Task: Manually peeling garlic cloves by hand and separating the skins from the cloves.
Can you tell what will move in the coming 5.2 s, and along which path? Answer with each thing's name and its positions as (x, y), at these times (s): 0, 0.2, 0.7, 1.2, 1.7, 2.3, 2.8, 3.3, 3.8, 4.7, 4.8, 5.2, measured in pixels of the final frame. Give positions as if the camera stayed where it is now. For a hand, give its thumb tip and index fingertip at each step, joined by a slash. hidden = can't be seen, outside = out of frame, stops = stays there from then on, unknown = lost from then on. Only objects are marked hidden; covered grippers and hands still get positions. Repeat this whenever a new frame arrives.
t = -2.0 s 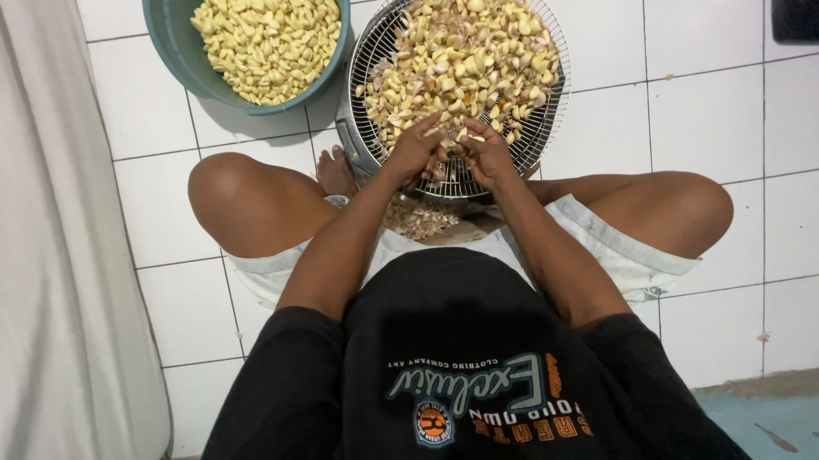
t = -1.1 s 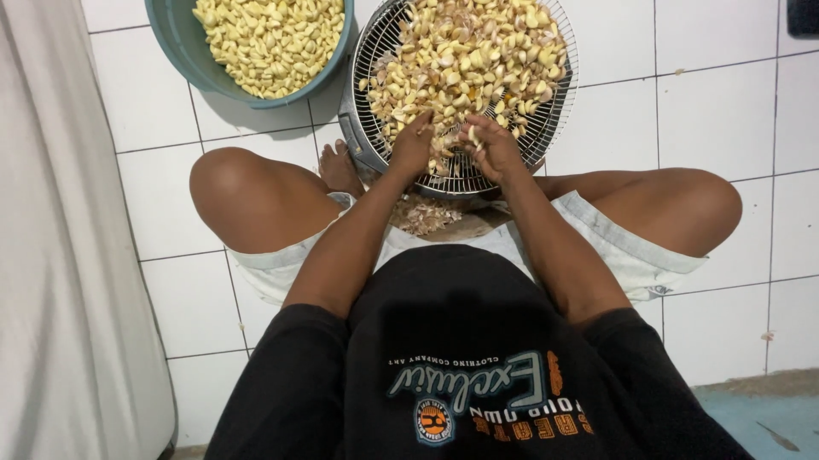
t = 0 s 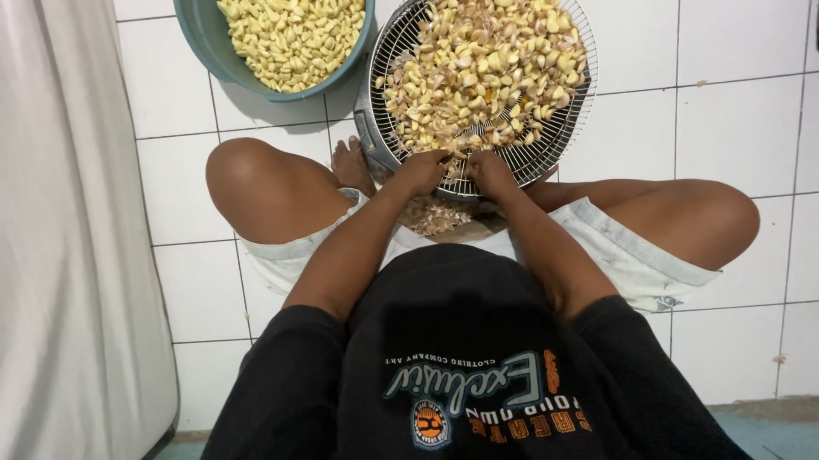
small paring knife: (445, 158) (459, 142) (479, 142) (471, 126) (483, 137) (467, 120) (470, 131) (474, 126) (471, 137) (466, 153) (464, 153) (468, 145)
handful of garlic cloves: (466, 167) (479, 146) (489, 146) (484, 139) (489, 147) (483, 134) (484, 140) (480, 136) hidden hidden hidden hidden
left hand: (445, 168)/(449, 153) (458, 150)/(462, 130) (478, 152)/(489, 128) (470, 130)/(475, 114) (481, 146)/(486, 121) (465, 127)/(467, 112) (470, 133)/(477, 118) (477, 133)/(482, 116) (445, 193)/(456, 185) (472, 147)/(476, 129) (469, 147)/(474, 130) (475, 154)/(478, 134)
right hand: (466, 172)/(467, 171) (484, 134)/(483, 134) (485, 133)/(488, 133) (485, 125)/(479, 124) (485, 131)/(485, 127) (482, 129)/(485, 115) (487, 126)/(487, 121) (482, 129)/(486, 121) (463, 163)/(459, 155) (481, 134)/(481, 131) stops

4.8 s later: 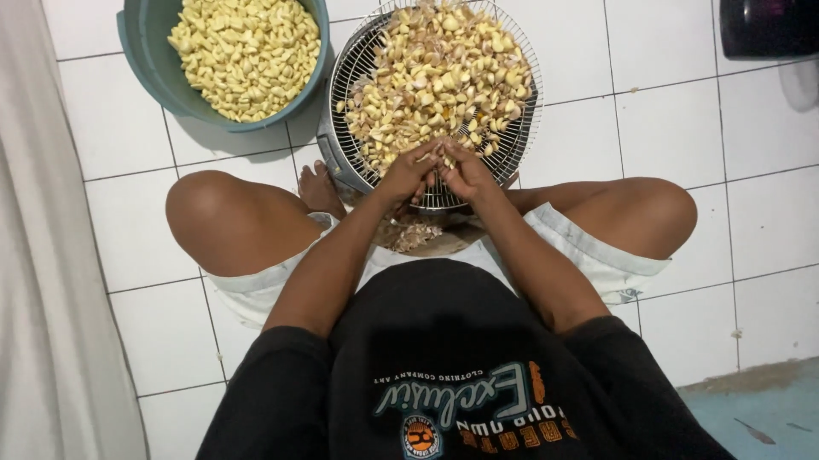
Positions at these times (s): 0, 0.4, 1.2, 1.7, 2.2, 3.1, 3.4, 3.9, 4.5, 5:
small paring knife: (427, 164) (431, 155) (419, 151) (413, 176) (418, 147) (429, 196) (433, 211) (410, 195) stops
handful of garlic cloves: hidden hidden hidden hidden hidden hidden (455, 163) (437, 157) stops
left hand: (432, 157)/(435, 141) (438, 163)/(439, 144) (423, 148)/(425, 135) (427, 150)/(427, 138) (419, 148)/(420, 138) (410, 245)/(413, 237) (422, 216)/(439, 209) (430, 160)/(431, 146) (425, 159)/(426, 150) (424, 152)/(429, 142)
right hand: (441, 142)/(442, 141) (445, 140)/(444, 144) (440, 139)/(436, 136) (438, 141)/(439, 144) (438, 149)/(434, 140) (455, 182)/(450, 176) (452, 161)/(455, 155) (436, 153)/(439, 145) (433, 153)/(436, 147) (435, 146)/(436, 142)

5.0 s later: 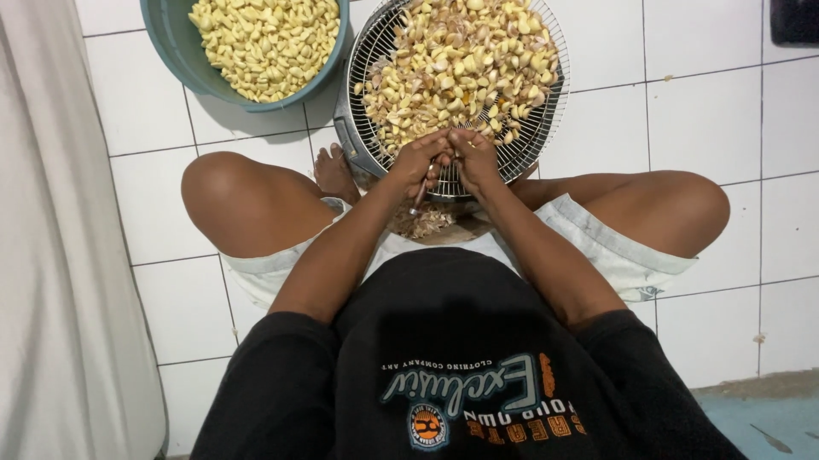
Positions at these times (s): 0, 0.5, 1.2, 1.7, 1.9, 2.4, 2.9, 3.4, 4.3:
small paring knife: (422, 189) (425, 183) (426, 181) (426, 183) (425, 181) (441, 141) (428, 175) (449, 174) (430, 154)
left hand: (440, 140)/(446, 130) (444, 139)/(441, 125) (446, 143)/(447, 126) (444, 143)/(447, 128) (444, 138)/(447, 124) (446, 142)/(448, 125) (443, 135)/(447, 119) (458, 176)/(464, 167) (435, 168)/(430, 144)
right hand: (451, 135)/(453, 131) (452, 133)/(455, 123) (456, 132)/(456, 125) (456, 135)/(456, 127) (459, 130)/(457, 123) (456, 134)/(461, 126) (459, 131)/(457, 119) (504, 107)/(509, 100) (465, 153)/(464, 148)

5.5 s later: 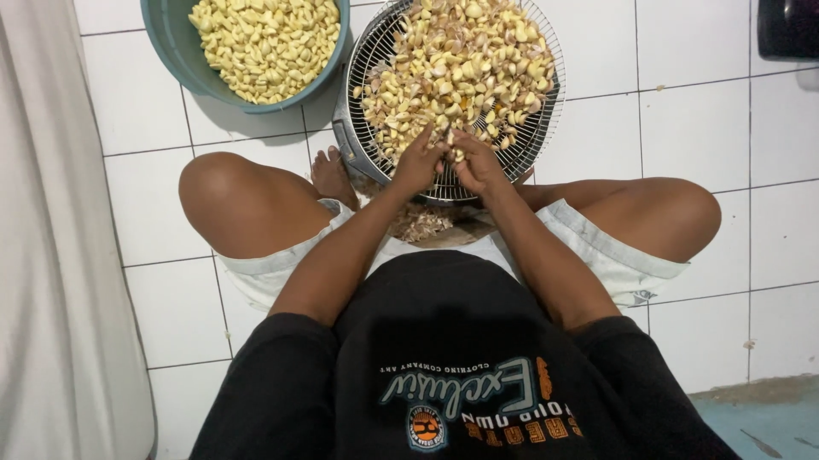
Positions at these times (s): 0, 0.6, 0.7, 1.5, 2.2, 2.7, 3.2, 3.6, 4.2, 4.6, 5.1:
small paring knife: (434, 138) (452, 144) (452, 144) (446, 141) (444, 133) (442, 137) (450, 218) (440, 155) (445, 144) (453, 140) (454, 146)
handful of garlic cloves: (457, 152) (458, 156) (459, 156) (458, 146) (457, 144) (468, 140) hidden hidden hidden hidden hidden
handful of garlic cloves: hidden hidden hidden hidden hidden hidden hidden (475, 154) (458, 147) (462, 151) (461, 157)
left hand: (441, 144)/(432, 124) (451, 155)/(451, 133) (452, 154)/(453, 134) (446, 147)/(447, 132) (440, 143)/(443, 127) (442, 145)/(446, 131) (446, 223)/(461, 216) (444, 164)/(446, 152) (442, 153)/(446, 136) (451, 153)/(450, 130) (450, 158)/(456, 136)
right hand: (451, 138)/(447, 130) (452, 139)/(449, 136) (451, 141)/(449, 137) (454, 137)/(457, 135) (456, 138)/(453, 128) (471, 133)/(476, 119) (481, 154)/(477, 141) (476, 141)/(473, 135) (455, 145)/(453, 130) (460, 136)/(453, 127) (457, 144)/(454, 136)

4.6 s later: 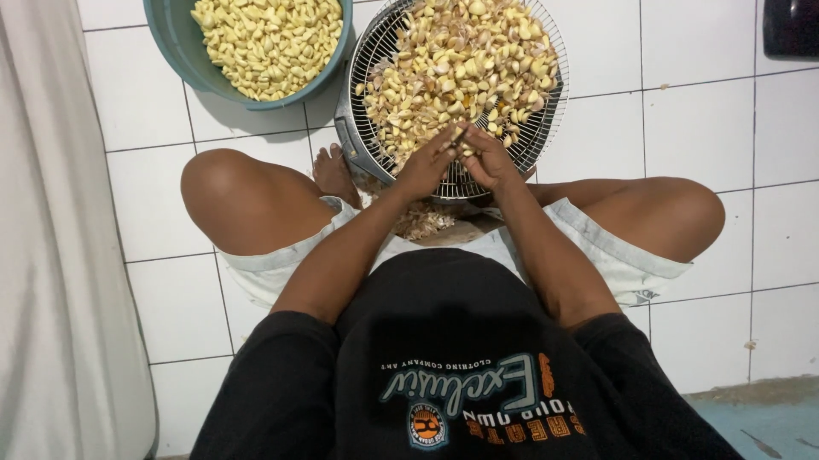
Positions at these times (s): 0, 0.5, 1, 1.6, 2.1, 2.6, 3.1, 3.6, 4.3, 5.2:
small paring knife: (456, 137) (457, 142) (459, 141) (453, 138) (430, 131) (439, 137) (444, 139) (441, 138) (447, 130) (433, 142)
handful of garlic cloves: (465, 148) (464, 154) (462, 150) (463, 153) (461, 146) (468, 141) (470, 143) (465, 141) (464, 140) (480, 142)
left hand: (453, 150)/(453, 127) (453, 154)/(458, 132) (457, 153)/(451, 130) (449, 149)/(451, 136) (432, 134)/(432, 122) (447, 139)/(449, 118) (447, 144)/(454, 126) (445, 140)/(449, 121) (442, 137)/(446, 122) (437, 146)/(444, 135)
right hand: (462, 132)/(456, 123) (459, 141)/(457, 133) (457, 137)/(453, 126) (457, 141)/(454, 133) (459, 138)/(449, 128) (468, 123)/(460, 125) (469, 126)/(460, 127) (462, 132)/(460, 126) (459, 136)/(466, 127) (474, 126)/(473, 114)

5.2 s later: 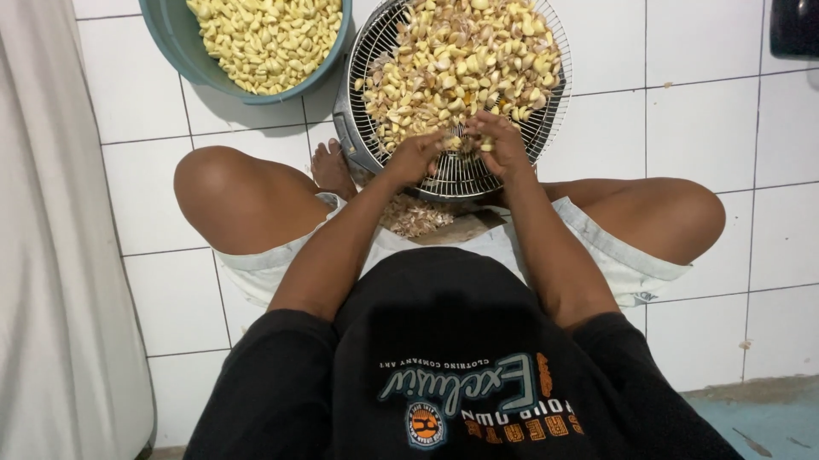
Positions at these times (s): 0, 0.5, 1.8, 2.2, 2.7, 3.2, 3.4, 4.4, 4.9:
small paring knife: (435, 141) (442, 219) (462, 131) (468, 130) (462, 127) (457, 129) (462, 124) (460, 123) (450, 115)
left hand: (439, 145)/(447, 134) (433, 229)/(452, 227) (459, 138)/(465, 119) (460, 146)/(465, 119) (457, 138)/(461, 119) (455, 141)/(455, 114) (456, 140)/(459, 113) (454, 136)/(458, 120) (441, 131)/(445, 112)
right hand: (476, 124)/(476, 112) (470, 146)/(467, 133) (472, 126)/(469, 130) (469, 125)/(465, 126) (468, 125)/(461, 126) (468, 120)/(462, 116) (469, 122)/(462, 115) (472, 117)/(464, 112) (485, 120)/(478, 102)

